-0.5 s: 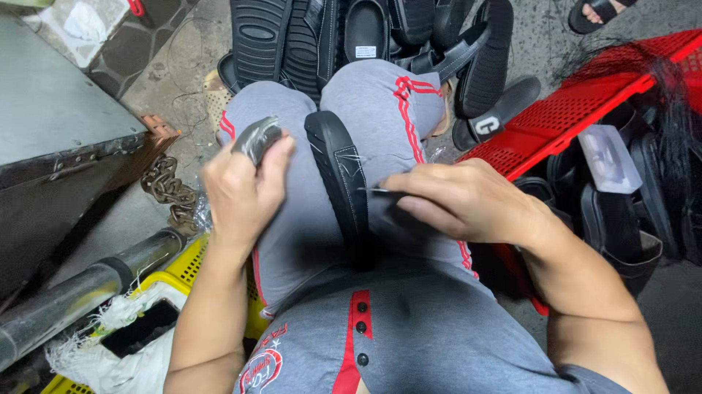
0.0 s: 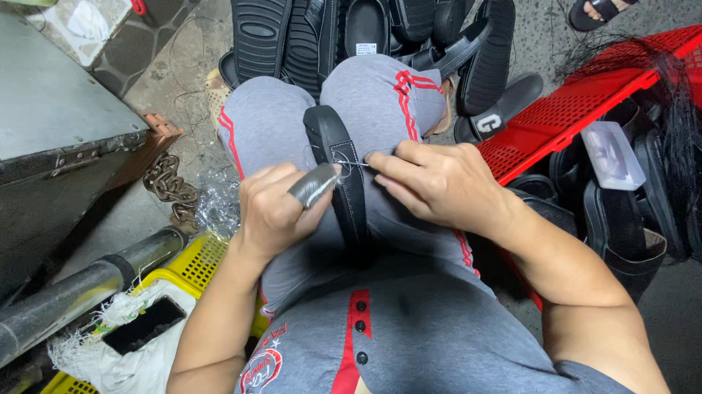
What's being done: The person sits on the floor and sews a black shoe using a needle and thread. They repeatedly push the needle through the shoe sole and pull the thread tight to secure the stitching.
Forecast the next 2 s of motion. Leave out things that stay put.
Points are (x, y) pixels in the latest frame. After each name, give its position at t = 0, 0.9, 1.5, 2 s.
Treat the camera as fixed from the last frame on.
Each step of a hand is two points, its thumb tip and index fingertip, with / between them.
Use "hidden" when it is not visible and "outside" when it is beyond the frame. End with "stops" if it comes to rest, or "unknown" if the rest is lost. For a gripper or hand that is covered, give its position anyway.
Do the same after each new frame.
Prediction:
wooden-handled sewing awl: (367, 165) (451, 131) (371, 150) hidden
white sewing thread: (344, 166) (339, 165) (299, 71) (291, 156)
left hand: (337, 176)/(309, 202) (291, 192)/(289, 179) outside/(239, 0) (270, 149)/(243, 102)
right hand: (381, 178)/(369, 163) (420, 138)/(419, 107) (345, 163)/(352, 165) (380, 165)/(347, 143)

